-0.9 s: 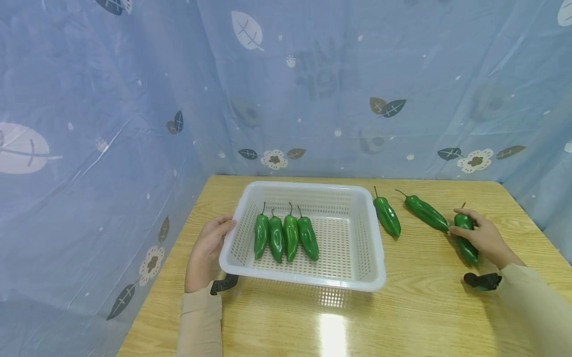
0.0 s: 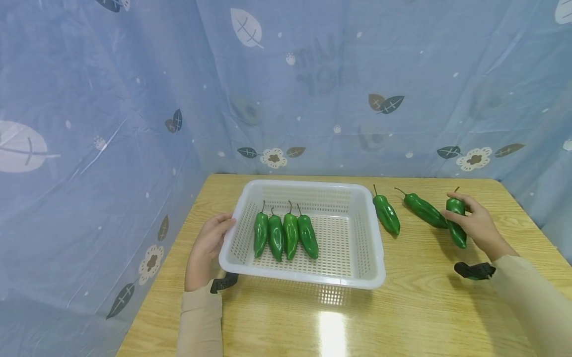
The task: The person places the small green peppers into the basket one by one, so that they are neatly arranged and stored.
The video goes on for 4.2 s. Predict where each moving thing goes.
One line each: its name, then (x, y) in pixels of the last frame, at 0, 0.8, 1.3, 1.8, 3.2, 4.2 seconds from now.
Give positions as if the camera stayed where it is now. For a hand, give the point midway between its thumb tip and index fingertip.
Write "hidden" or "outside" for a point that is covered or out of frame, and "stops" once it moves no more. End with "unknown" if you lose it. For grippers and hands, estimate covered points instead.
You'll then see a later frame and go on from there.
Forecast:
green pepper: (457, 222) (433, 208) (416, 198) (398, 191) (334, 212) (327, 230)
right hand: (448, 201) (425, 185) (409, 176) (388, 169) (320, 197) (313, 218)

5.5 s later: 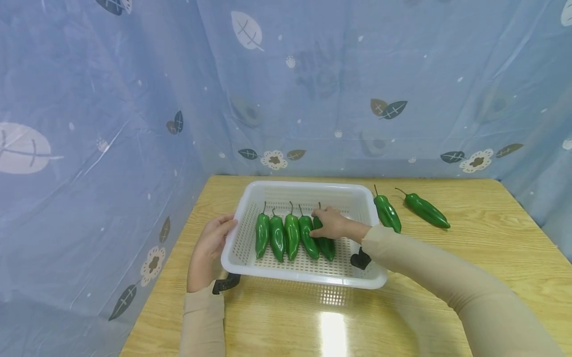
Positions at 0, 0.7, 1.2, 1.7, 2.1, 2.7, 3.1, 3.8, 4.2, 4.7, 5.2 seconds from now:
right hand: (313, 225) (312, 219) (320, 204) (332, 189) (355, 172) (396, 174) (408, 187) (409, 202) stops

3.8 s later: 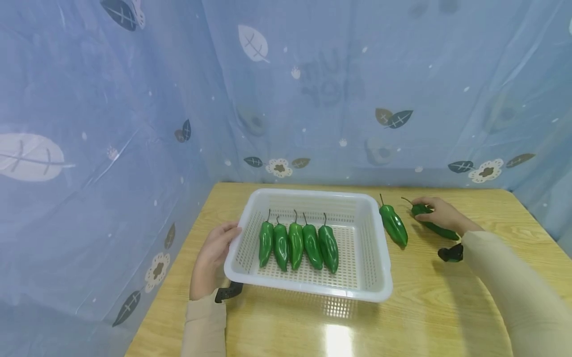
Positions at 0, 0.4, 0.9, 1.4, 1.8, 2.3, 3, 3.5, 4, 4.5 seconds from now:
green pepper: (434, 222) (435, 222) (434, 222) (434, 222) (433, 223) (432, 224) (426, 222) (419, 217) (417, 216) (413, 212)
right hand: (416, 211) (416, 212) (415, 214) (415, 213) (416, 213) (416, 212) (412, 207) (407, 201) (407, 198) (404, 194)

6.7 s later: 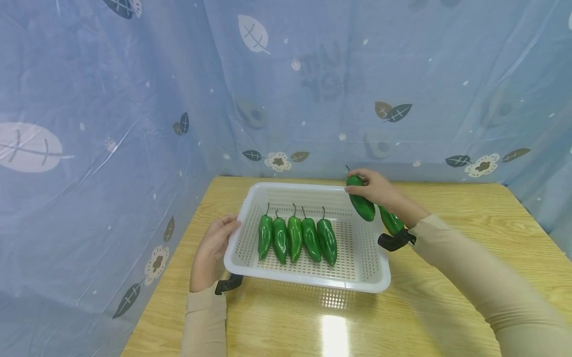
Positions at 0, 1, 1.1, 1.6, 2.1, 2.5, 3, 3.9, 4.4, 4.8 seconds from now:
green pepper: (360, 198) (342, 221) (342, 223) (343, 230) (343, 234) (343, 238) stops
right hand: (348, 183) (330, 210) (329, 211) (330, 219) (331, 224) (332, 225) (331, 227) (330, 226) (332, 219) (337, 211)

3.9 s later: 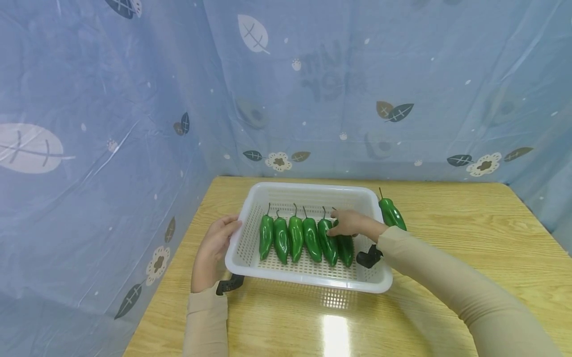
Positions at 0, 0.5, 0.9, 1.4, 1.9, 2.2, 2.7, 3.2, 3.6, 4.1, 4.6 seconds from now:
right hand: (331, 226) (333, 219) (338, 211) (342, 200) (359, 183) (373, 177) (384, 185) (382, 196) (380, 203) (380, 208) (379, 208)

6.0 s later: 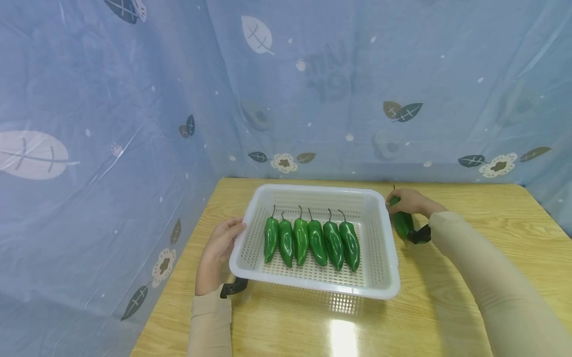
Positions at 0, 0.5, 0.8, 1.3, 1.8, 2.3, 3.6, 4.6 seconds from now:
green pepper: (401, 217) (404, 211) (405, 204) (405, 194) (397, 190) (381, 191) (363, 221) (364, 236)
right hand: (390, 207) (393, 198) (394, 191) (393, 179) (384, 173) (367, 176) (350, 208) (356, 228)

